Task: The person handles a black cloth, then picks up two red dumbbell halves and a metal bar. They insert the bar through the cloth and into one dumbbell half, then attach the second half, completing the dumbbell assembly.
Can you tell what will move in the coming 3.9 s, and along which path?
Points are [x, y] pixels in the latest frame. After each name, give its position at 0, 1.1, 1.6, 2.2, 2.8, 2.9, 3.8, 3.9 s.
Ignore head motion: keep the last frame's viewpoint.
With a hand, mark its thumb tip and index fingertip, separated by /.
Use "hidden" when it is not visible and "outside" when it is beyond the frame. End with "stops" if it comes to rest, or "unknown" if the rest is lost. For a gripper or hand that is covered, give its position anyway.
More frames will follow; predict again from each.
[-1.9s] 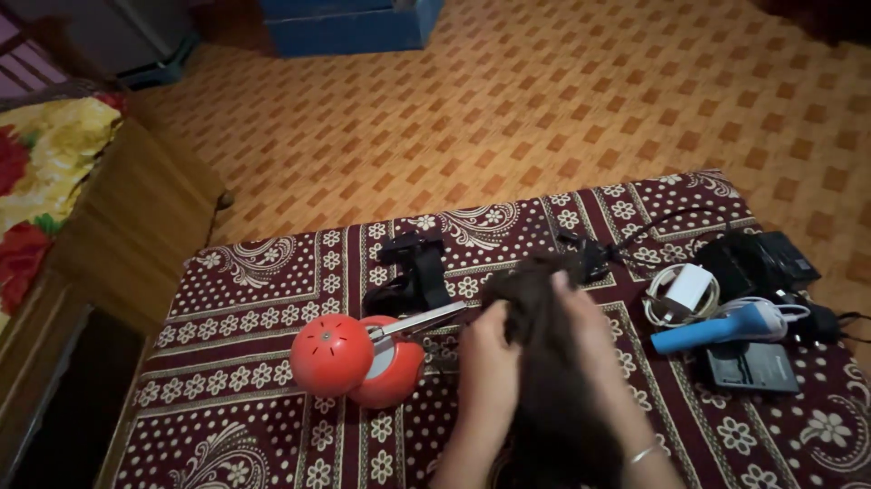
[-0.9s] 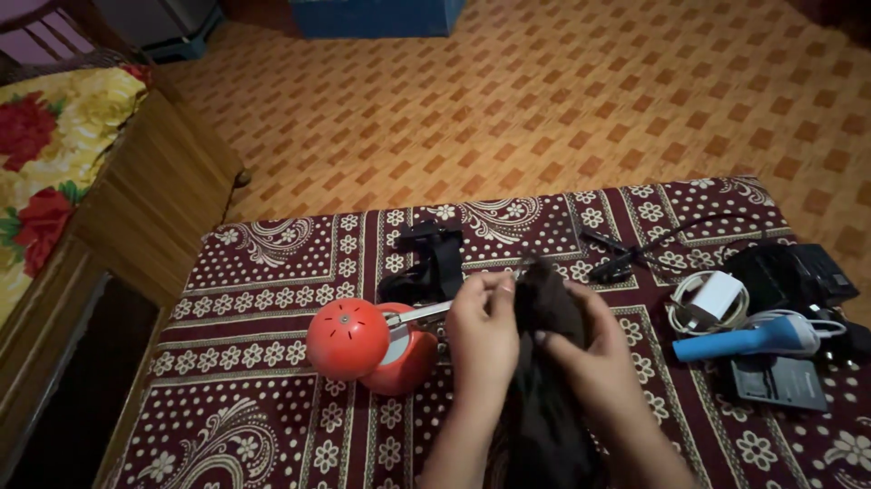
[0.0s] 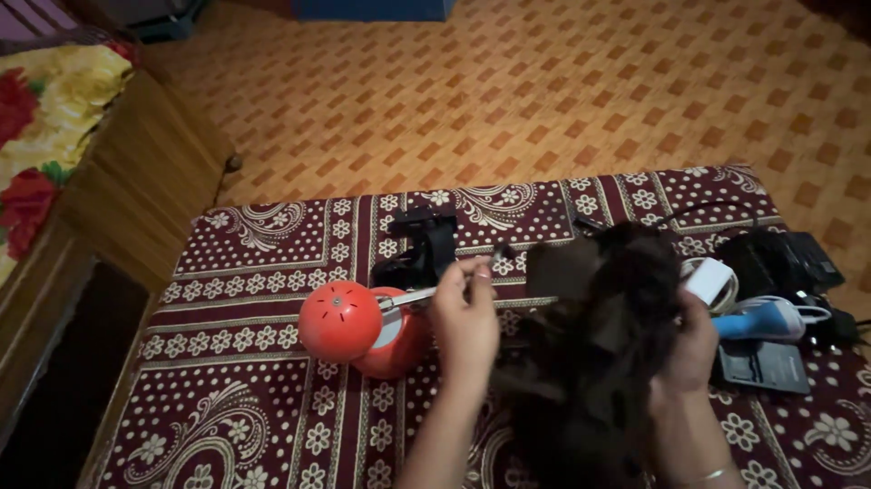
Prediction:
dark cloth: [606, 346] [584, 352] [601, 339] [622, 342] [562, 335] [564, 341] [582, 326] [583, 315]
black power cord: [493, 278] [495, 332] stops
left hand: [484, 271]/[489, 267] [588, 340]/[591, 305] [547, 316]/[537, 276] [597, 373]/[589, 349] [550, 315]/[537, 288] [556, 333]/[535, 282] [539, 333]/[548, 326] [537, 309]/[544, 307]
right hand: [678, 280]/[633, 251] [610, 294]/[595, 278] [643, 290]/[641, 268] [653, 293]/[623, 278] [623, 340]/[599, 273] [623, 315]/[610, 258] [628, 298]/[652, 259] [622, 304]/[653, 264]

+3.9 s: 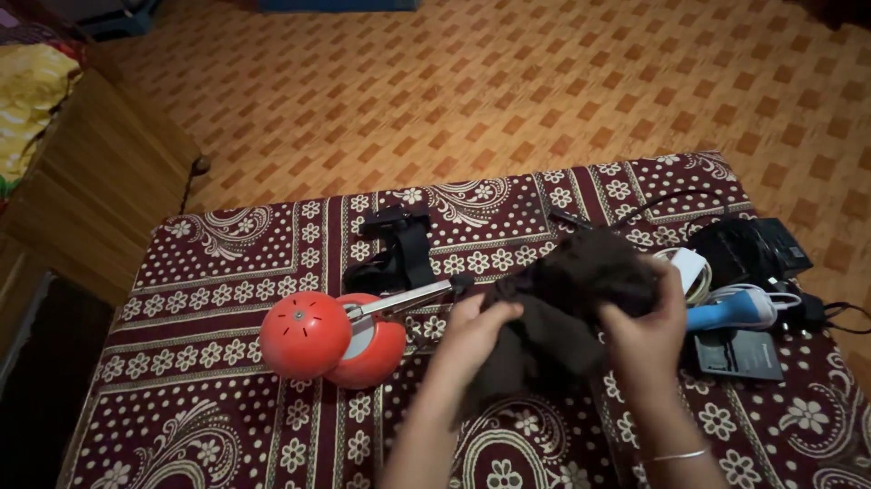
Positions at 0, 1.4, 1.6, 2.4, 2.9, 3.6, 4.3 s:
dark cloth: [561, 312] [557, 323] [560, 325] [543, 322] [538, 316] [548, 310] [535, 306]
left hand: [514, 307]/[522, 304] [478, 262]/[472, 300] [500, 269]/[477, 307] [515, 276]/[511, 265] [501, 265]/[494, 251] [500, 281]/[470, 269] [532, 284]/[511, 283]
right hand: [598, 299]/[627, 258] [576, 337]/[561, 309] [585, 329]/[574, 306] [559, 303]/[535, 304] [566, 307]/[536, 298] [647, 271]/[590, 288] [594, 276]/[586, 264]

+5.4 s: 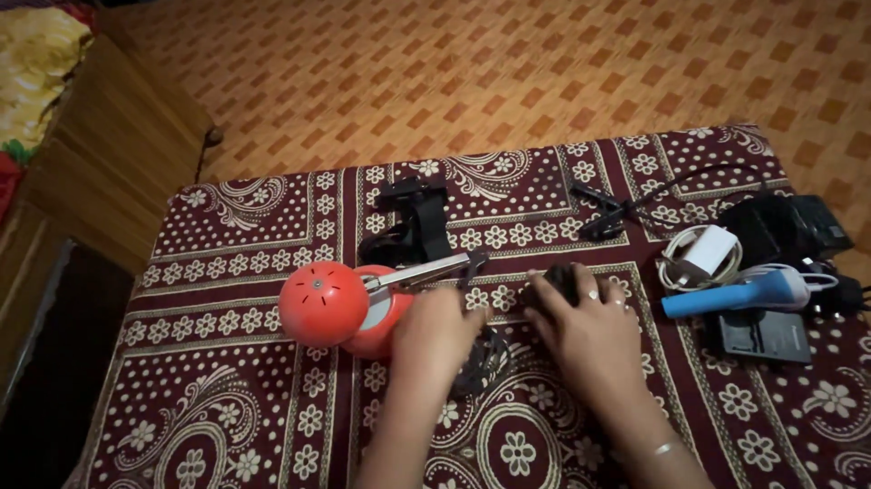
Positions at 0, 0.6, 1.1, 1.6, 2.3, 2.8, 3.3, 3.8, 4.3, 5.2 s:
dark cloth: [561, 292] [554, 300] [544, 293] [551, 288] [561, 280] [582, 261] [583, 286] [525, 291] [556, 273] [564, 287]
black power cord: [479, 346] [477, 344] [557, 267] [519, 287] [544, 285] [556, 276] [531, 278] [559, 269] [503, 310] [512, 321]
left hand: [483, 314]/[455, 319] [490, 290]/[482, 290] [539, 278]/[555, 261] [503, 268]/[487, 262] [528, 287]/[521, 292] [530, 286]/[526, 294] [510, 275]/[505, 288] [487, 306]/[484, 309] [492, 304]/[482, 315] [530, 275]/[535, 245]
right hand: [533, 315]/[535, 270] [599, 269]/[556, 275] [528, 292]/[536, 261] [546, 273]/[545, 256] [553, 265]/[561, 246] [580, 243]/[580, 227] [598, 255]/[619, 256] [515, 313]/[520, 276] [542, 286]/[533, 264] [559, 282]/[549, 267]

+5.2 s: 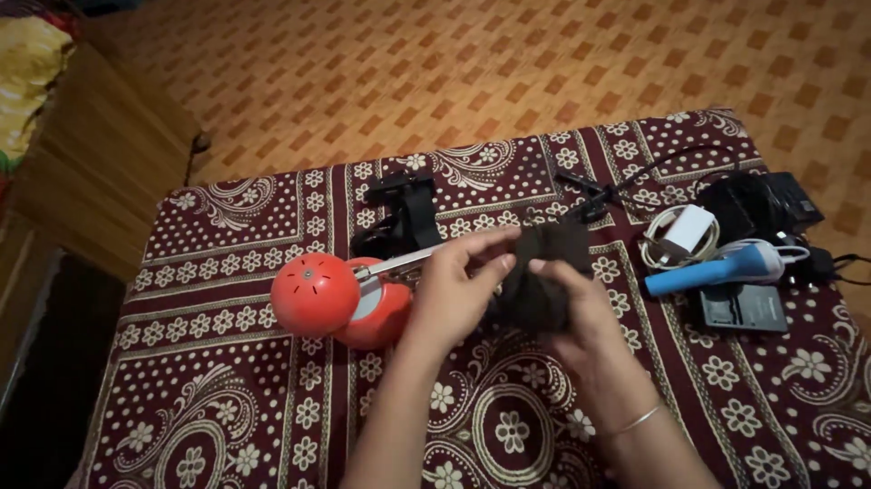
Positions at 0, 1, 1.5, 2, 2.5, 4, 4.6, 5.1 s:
dark cloth: [544, 274] [690, 242] [599, 256] [546, 242] [443, 263] [473, 233] [522, 239] [484, 254]
black power cord: [493, 306] [476, 302] [513, 283] [418, 265] [420, 231] hidden [431, 259] [457, 238]
red desk lamp: [342, 299] [268, 309] [262, 319] stops
left hand: [510, 263]/[514, 235] [382, 324]/[399, 293] [528, 312]/[522, 273] [395, 230]/[414, 225] [400, 226]/[428, 194] [417, 232]/[457, 198] [400, 237]/[429, 211] [440, 220]/[467, 197]
right hand: [539, 269]/[530, 256] [695, 224]/[679, 221] [604, 239]/[573, 235] [581, 194]/[586, 185] [429, 280]/[434, 246] [456, 246]/[461, 224] [549, 203]/[524, 199] [453, 276]/[482, 232]

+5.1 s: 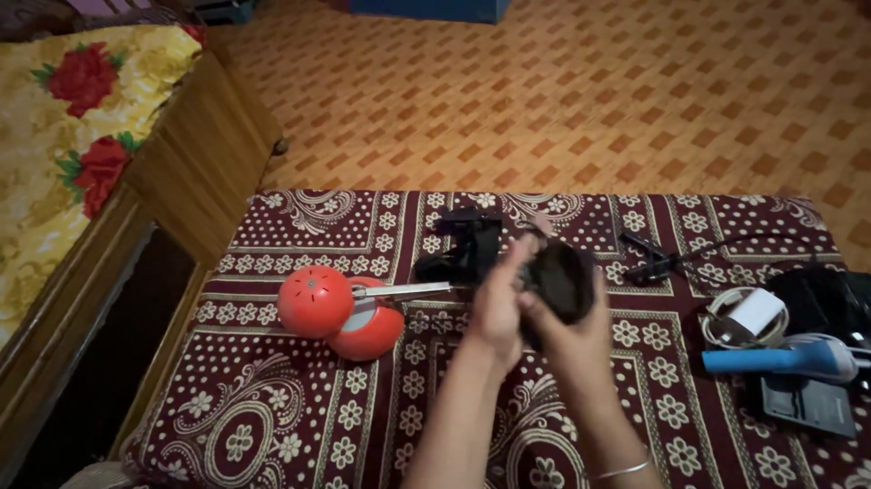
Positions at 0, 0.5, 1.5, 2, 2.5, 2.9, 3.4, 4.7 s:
dark cloth: [558, 285] [574, 311] [636, 296] [611, 271] [620, 282] [589, 284] [608, 280] [584, 293]
black power cord: [531, 265] [551, 305] [521, 261] [557, 271] [568, 277] [545, 335] [576, 262] [546, 283]
left hand: [519, 245]/[546, 227] [559, 269]/[552, 270] [514, 229]/[501, 247] [558, 255]/[561, 256] [557, 244]/[558, 259] [565, 255]/[568, 263] [575, 264]/[569, 273] [541, 280]/[541, 287]
right hand: [525, 301]/[557, 264] [583, 275]/[558, 272] [682, 294]/[649, 251] [615, 265]/[629, 232] [626, 273]/[630, 248] [600, 265]/[597, 246] [582, 272]/[582, 258] [623, 271]/[596, 257]

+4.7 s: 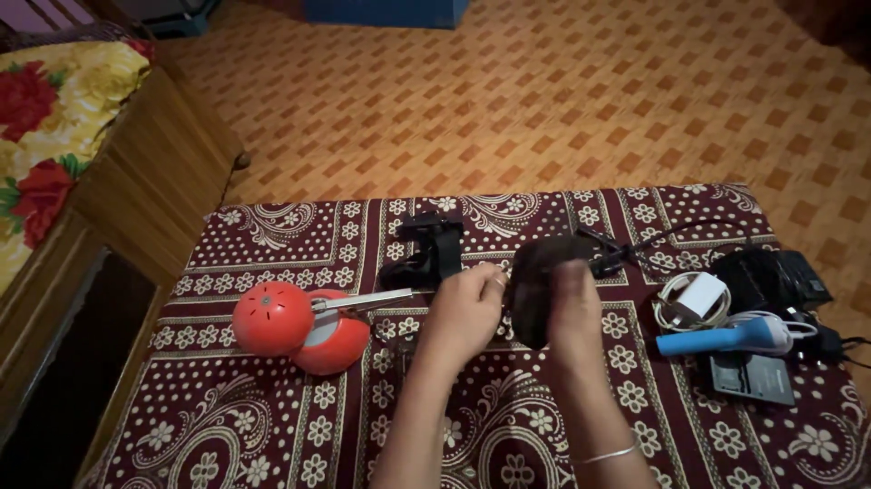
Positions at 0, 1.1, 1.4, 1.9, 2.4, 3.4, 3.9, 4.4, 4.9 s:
dark cloth: [542, 285] [569, 288] [574, 287] [569, 290] [577, 294] [554, 295] [552, 284] [508, 322] [553, 293]
black power cord: [506, 278] [551, 285] [550, 294] [543, 309] [462, 334] [483, 315] [499, 309] [492, 344] [468, 294]
left hand: [500, 277]/[502, 283] [547, 280]/[548, 273] [556, 288]/[556, 285] [541, 284]/[545, 286] [398, 287]/[386, 265] [483, 283]/[462, 268] [480, 286]/[476, 292] [488, 290]/[469, 289] [465, 261]/[466, 257]
right hand: [575, 262]/[551, 250] [568, 257]/[554, 255] [568, 256]/[563, 254] [567, 255]/[562, 257] [570, 270]/[578, 259] [531, 292]/[545, 272] [529, 306]/[567, 255] [502, 333]/[511, 300] [548, 259]/[561, 247]

